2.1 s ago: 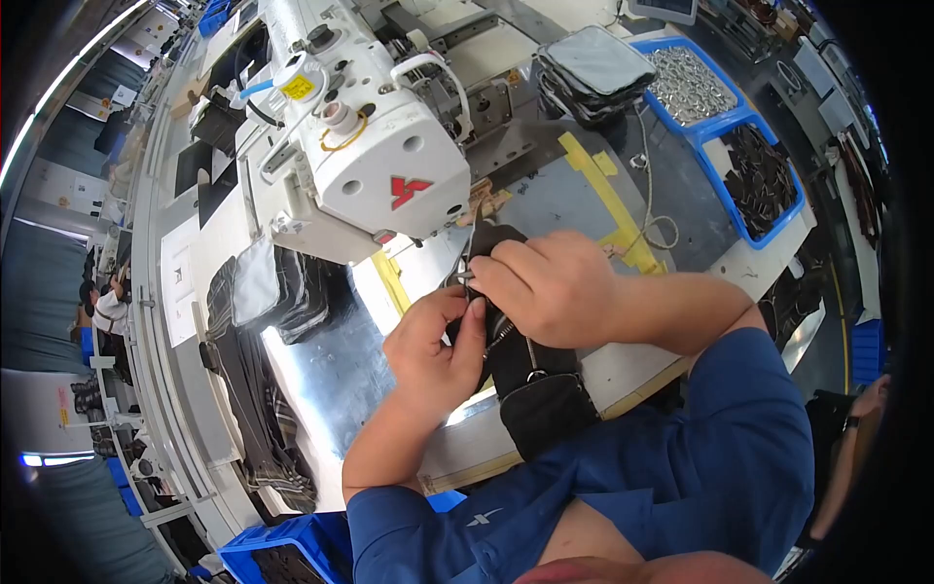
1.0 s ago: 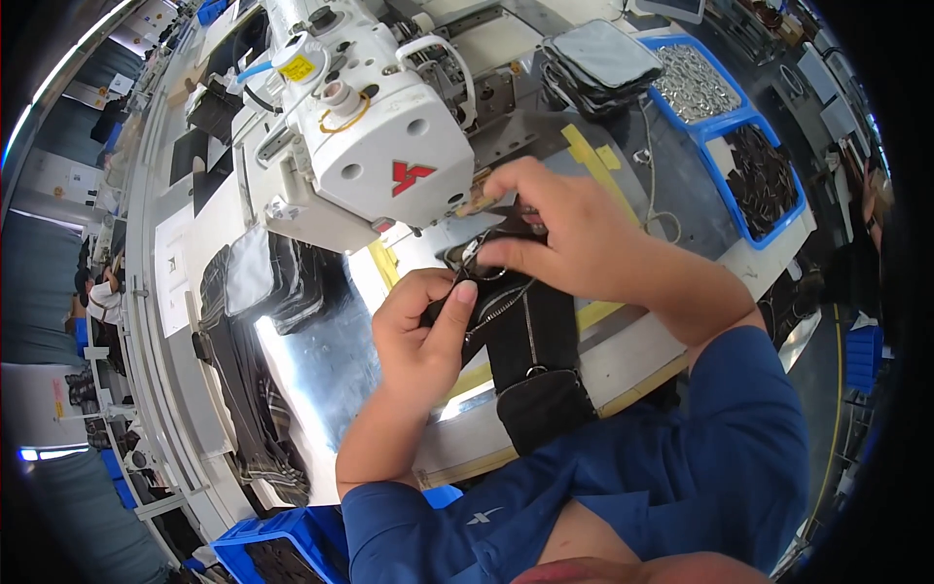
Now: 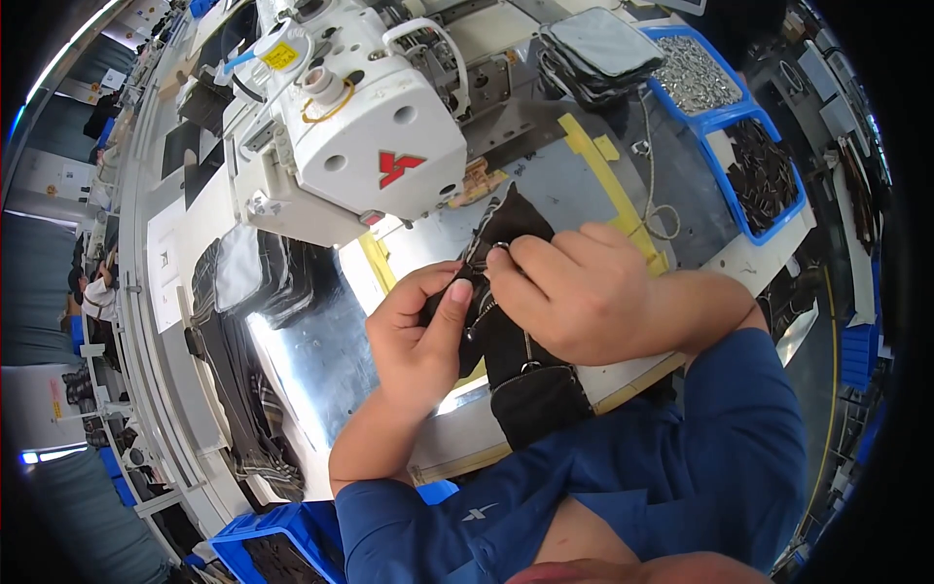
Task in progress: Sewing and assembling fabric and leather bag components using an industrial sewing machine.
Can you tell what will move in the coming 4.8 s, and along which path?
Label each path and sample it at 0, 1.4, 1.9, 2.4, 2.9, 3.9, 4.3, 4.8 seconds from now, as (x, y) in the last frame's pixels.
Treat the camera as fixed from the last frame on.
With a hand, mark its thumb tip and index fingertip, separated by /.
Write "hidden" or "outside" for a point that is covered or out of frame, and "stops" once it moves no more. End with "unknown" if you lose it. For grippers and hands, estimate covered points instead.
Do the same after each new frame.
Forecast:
dark zippered bag panel with plaid lining: (521, 355) (539, 328) (529, 320) (523, 343) (521, 344) (523, 348) (528, 331) (525, 323)
small zip pocket piece with white backing: (470, 324) (477, 306) (474, 300) (473, 311) (471, 313) (485, 312) (490, 302) (473, 302)
black thread snips: hidden (531, 227) (525, 188) hidden hidden hidden (534, 219) (543, 175)
left hand: (461, 287)/(461, 281) (458, 287)/(447, 292) (449, 271)/(458, 266) (457, 284)/(455, 278) (454, 286)/(455, 279) (471, 296)/(462, 295) (469, 297)/(453, 301) (448, 286)/(444, 301)
right hand: (515, 282)/(521, 271) (497, 251)/(521, 239) (496, 226)/(512, 189) (509, 278)/(497, 253) (510, 282)/(494, 256) (500, 282)/(481, 257) (500, 248)/(519, 232) (501, 193)/(523, 180)

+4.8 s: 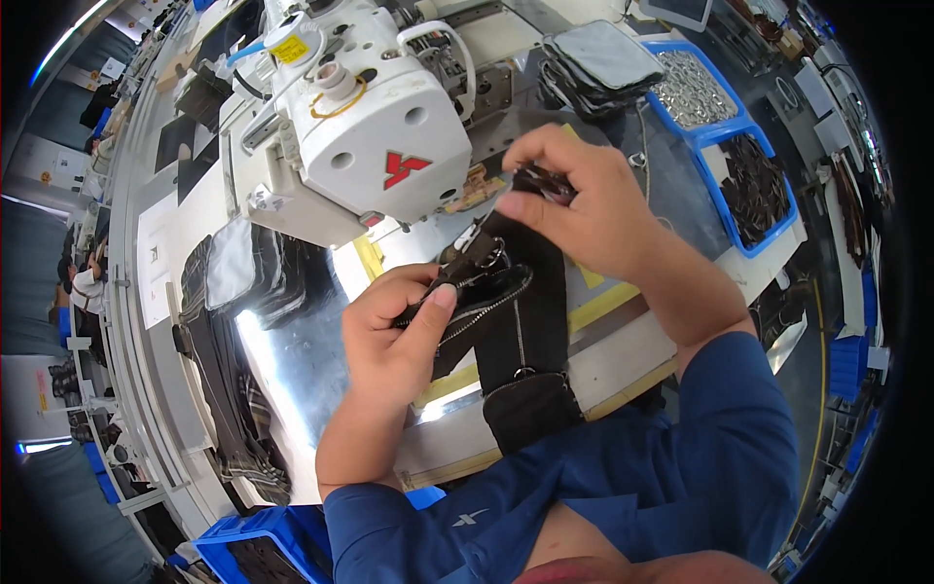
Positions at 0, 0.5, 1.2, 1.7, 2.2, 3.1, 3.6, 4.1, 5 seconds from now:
dark zippered bag panel with plaid lining: (522, 328) (511, 358) (510, 364) (522, 336) (528, 339) (509, 354) (507, 361) (511, 355) (523, 331)
small zip pocket piece with white backing: (470, 307) (471, 327) (465, 319) (480, 320) (479, 318) (468, 334) (471, 335) (481, 339) (361, 302)
black thread snips: (546, 182) hidden hidden hidden (567, 244) hidden hidden hidden (549, 276)
left hand: (446, 291)/(441, 305) (463, 305)/(451, 315) (477, 311)/(458, 327) (472, 312)/(455, 325) (462, 309)/(452, 310) (460, 306)/(453, 298) (466, 309)/(456, 302) (474, 314)/(465, 308) (410, 325)/(357, 276)
right hand: (504, 199)/(525, 187) (520, 299)/(498, 276) (512, 307)/(499, 284) (511, 270)/(519, 230) (522, 269)/(548, 246) (519, 298)/(511, 279) (517, 306)/(508, 283) (502, 308)/(486, 279) (516, 267)/(518, 255)

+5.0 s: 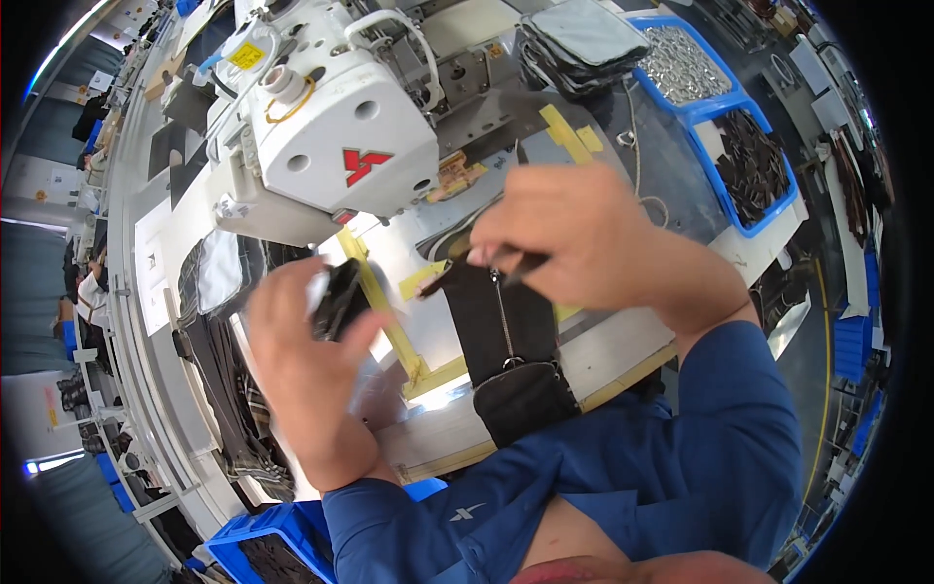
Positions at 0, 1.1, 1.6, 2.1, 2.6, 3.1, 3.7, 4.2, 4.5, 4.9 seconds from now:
dark zippered bag panel with plaid lining: (501, 324) (463, 316) (471, 305) (468, 303) (468, 301) (479, 308) (467, 295) (467, 299) (469, 300) (465, 289)
black thread snips: (525, 266) (585, 345) (565, 334) (530, 329) (536, 310) (592, 421) (532, 350) (556, 398) (575, 395) (520, 365)
left hand: (390, 320)/(333, 275) (453, 371)/(476, 368) (458, 357)/(481, 345) (454, 347)/(477, 337) (461, 352)/(479, 335) (450, 324)/(457, 299) (472, 338)/(486, 336) (457, 340)/(465, 321) (458, 350)/(469, 330) (469, 348)/(478, 329)
right hand: (491, 258)/(491, 246) (540, 340)/(526, 313) (546, 337)/(532, 333) (546, 312)/(521, 299) (535, 307)/(521, 298) (582, 411)/(580, 382) (553, 313)/(522, 299) (563, 350)/(531, 326) (573, 357)/(548, 339) (559, 320)/(518, 302)

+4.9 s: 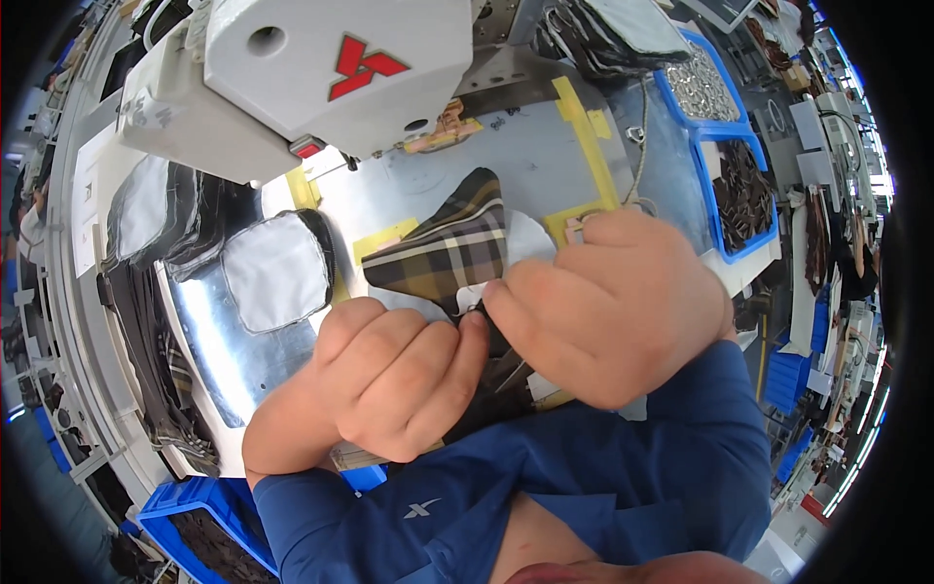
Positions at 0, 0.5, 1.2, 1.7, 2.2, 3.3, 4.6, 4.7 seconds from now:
dark zippered bag panel with plaid lining: (452, 270) (456, 282) (452, 281) (449, 286) (473, 253) (492, 352) (478, 332) (480, 332)
black thread snips: (511, 374) (597, 435) (535, 351) (626, 288) (545, 117) (594, 508) hidden hidden
left hand: (445, 343)/(465, 324) (428, 347)/(452, 313) (430, 352)/(462, 335) (424, 347)/(450, 332) (448, 357)/(482, 354) (447, 337)/(469, 314) (419, 370)/(465, 379) (415, 367)/(456, 378)
right hand: (561, 325)/(521, 297) (591, 372)/(578, 345) (551, 310)/(529, 288) (579, 273)/(584, 242) (500, 179)/(491, 141) (587, 483)/(566, 474) (584, 466)/(591, 447) (589, 463)/(599, 444)

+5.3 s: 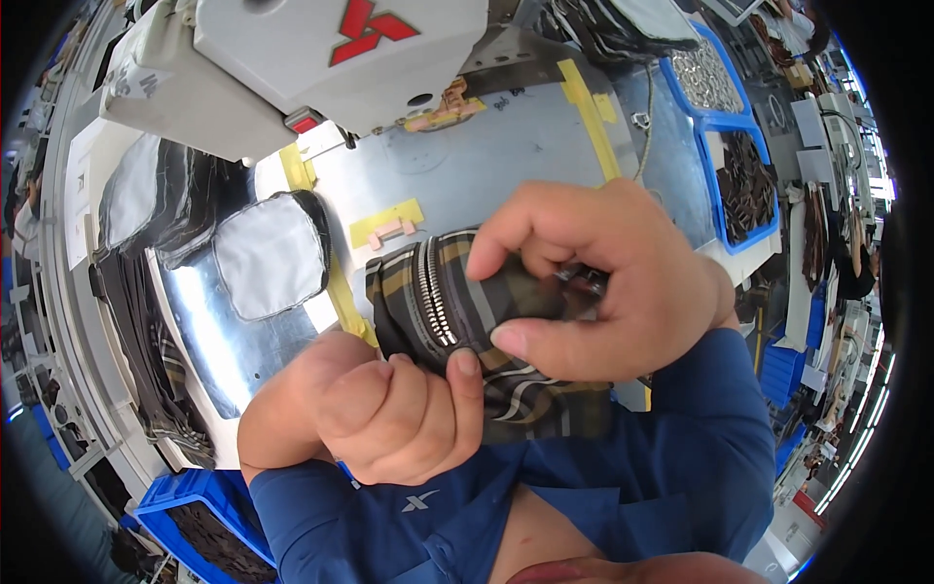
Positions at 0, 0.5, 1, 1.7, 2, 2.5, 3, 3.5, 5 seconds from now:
dark zippered bag panel with plaid lining: (467, 318) (474, 321) (487, 359) (504, 361) (473, 327) (497, 320) (496, 323) (505, 349) (536, 271)
black thread snips: (581, 280) (550, 281) (518, 274) (515, 272) (541, 315) (588, 148) (561, 146) hidden hidden
left hand: (426, 344)/(462, 361) (452, 359)/(464, 359) (430, 344)/(464, 358) (437, 347)/(466, 355) (438, 351)/(466, 359) (447, 360)/(471, 373) (443, 368)/(469, 380) (430, 368)/(475, 388) (507, 332)/(499, 267)
right hand: (518, 342)/(488, 276) (510, 328)/(476, 287) (491, 328)/(469, 292) (468, 318)/(465, 288) (512, 320)/(478, 284) (589, 127)/(535, 97) (568, 156)/(562, 121) (511, 263)/(495, 257) (542, 145)/(500, 143)

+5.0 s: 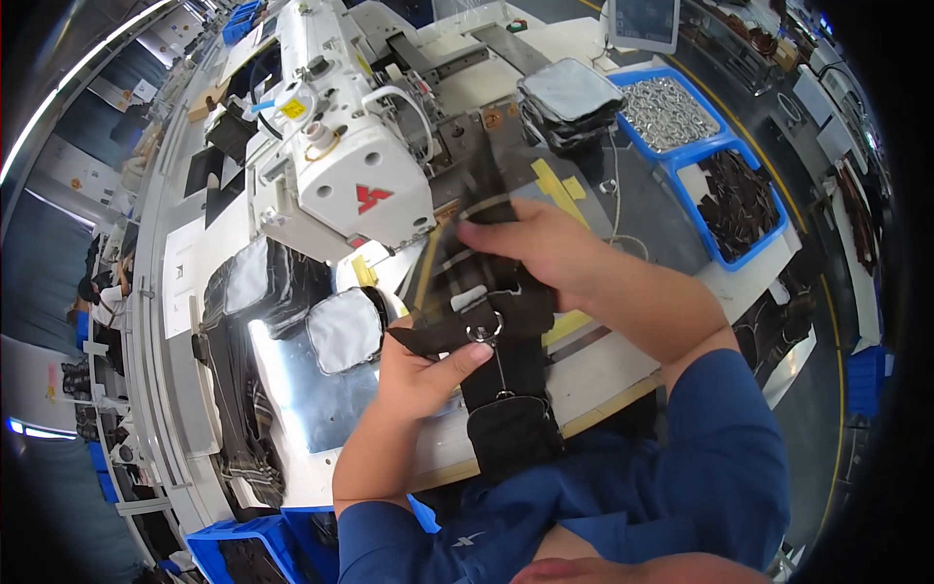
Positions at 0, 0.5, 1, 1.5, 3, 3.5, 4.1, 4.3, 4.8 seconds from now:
dark zippered bag panel with plaid lining: (489, 307) (457, 287) (444, 300) (457, 295) (441, 312) (436, 331) (433, 337) (430, 327) (443, 351)
left hand: (483, 352)/(474, 311) (472, 379)/(455, 352) (460, 386)/(452, 369) (447, 380)/(464, 389) (472, 400)/(480, 399) (449, 384)/(459, 385) (462, 405)/(477, 410) (465, 410)/(479, 412) (479, 415)/(489, 420)
right hand: (462, 232)/(452, 237) (459, 341)/(432, 284) (450, 346)/(434, 304) (468, 361)/(441, 323) (453, 362)/(429, 317) (492, 344)/(461, 323) (494, 361)/(492, 350) (474, 347)/(478, 340) (479, 340)/(488, 335)

